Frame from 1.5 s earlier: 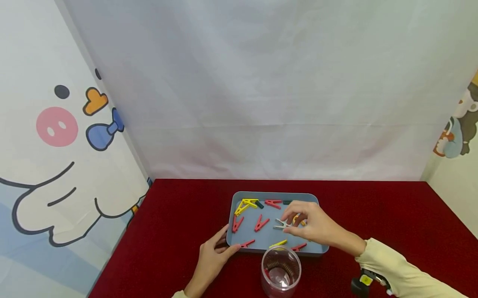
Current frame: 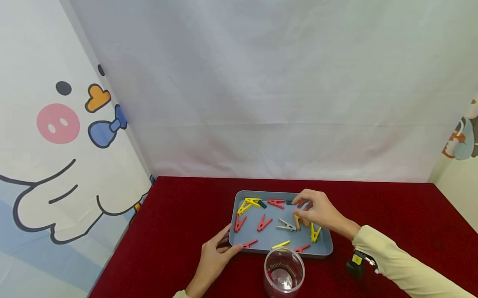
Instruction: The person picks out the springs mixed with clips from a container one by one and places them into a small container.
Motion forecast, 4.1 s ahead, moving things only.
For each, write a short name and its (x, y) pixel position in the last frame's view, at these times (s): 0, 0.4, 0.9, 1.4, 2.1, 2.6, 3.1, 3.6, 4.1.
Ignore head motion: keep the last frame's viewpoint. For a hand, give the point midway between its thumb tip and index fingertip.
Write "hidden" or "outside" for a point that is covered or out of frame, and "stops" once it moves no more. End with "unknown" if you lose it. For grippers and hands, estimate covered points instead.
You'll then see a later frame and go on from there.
dark green coil spring: (291, 203) (291, 203) (291, 203) (291, 203) (294, 205) (294, 205) (295, 207) (298, 208) (300, 210)

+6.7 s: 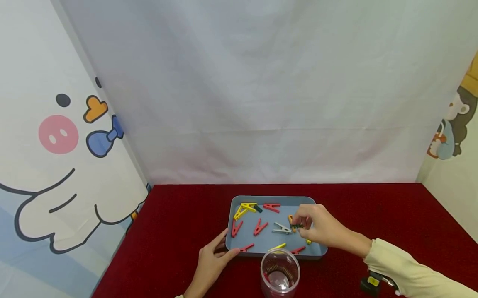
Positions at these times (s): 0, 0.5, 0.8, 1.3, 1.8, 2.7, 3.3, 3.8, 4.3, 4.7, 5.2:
dark green coil spring: (297, 226) (297, 230) (298, 231) (296, 237) (295, 241) (289, 250) (280, 274) stops
right hand: (290, 223) (290, 227) (292, 228) (289, 234) (287, 237) (284, 248) (278, 251) (273, 245) (270, 235) (269, 231) (265, 225)

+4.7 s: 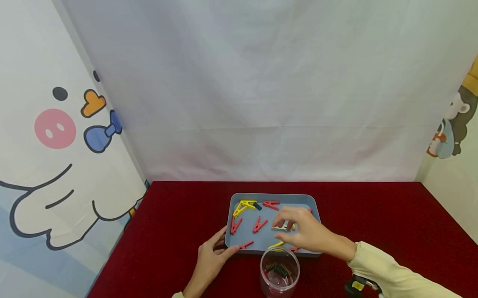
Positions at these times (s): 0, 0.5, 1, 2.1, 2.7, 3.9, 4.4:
right hand: (269, 228) (265, 223) (265, 216) (262, 208) (259, 207) (253, 205) (257, 205)

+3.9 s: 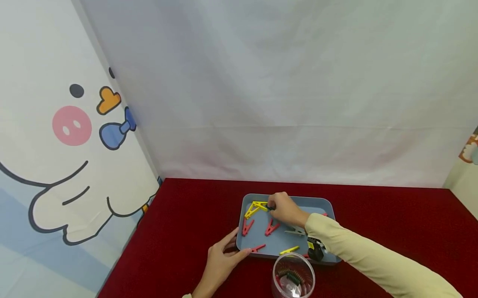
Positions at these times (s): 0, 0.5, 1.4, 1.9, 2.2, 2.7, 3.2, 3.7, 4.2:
dark green coil spring: (270, 207) (271, 208) (276, 209) (282, 209) (284, 212) (287, 215) (289, 219) (290, 222) (292, 226)
right hand: (265, 206) (270, 207) (271, 207) (276, 208) (278, 209) (281, 213) (282, 217) (283, 219) (285, 223)

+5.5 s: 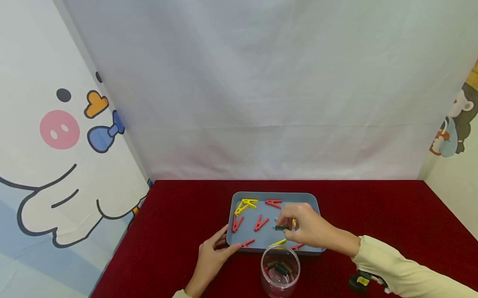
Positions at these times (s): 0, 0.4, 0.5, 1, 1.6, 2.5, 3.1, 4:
dark green coil spring: (282, 228) (283, 232) (283, 234) (282, 239) (281, 247) (279, 262) (280, 276) (280, 276)
right hand: (276, 225) (277, 229) (277, 230) (276, 236) (277, 243) (276, 254) (274, 259) (278, 245)

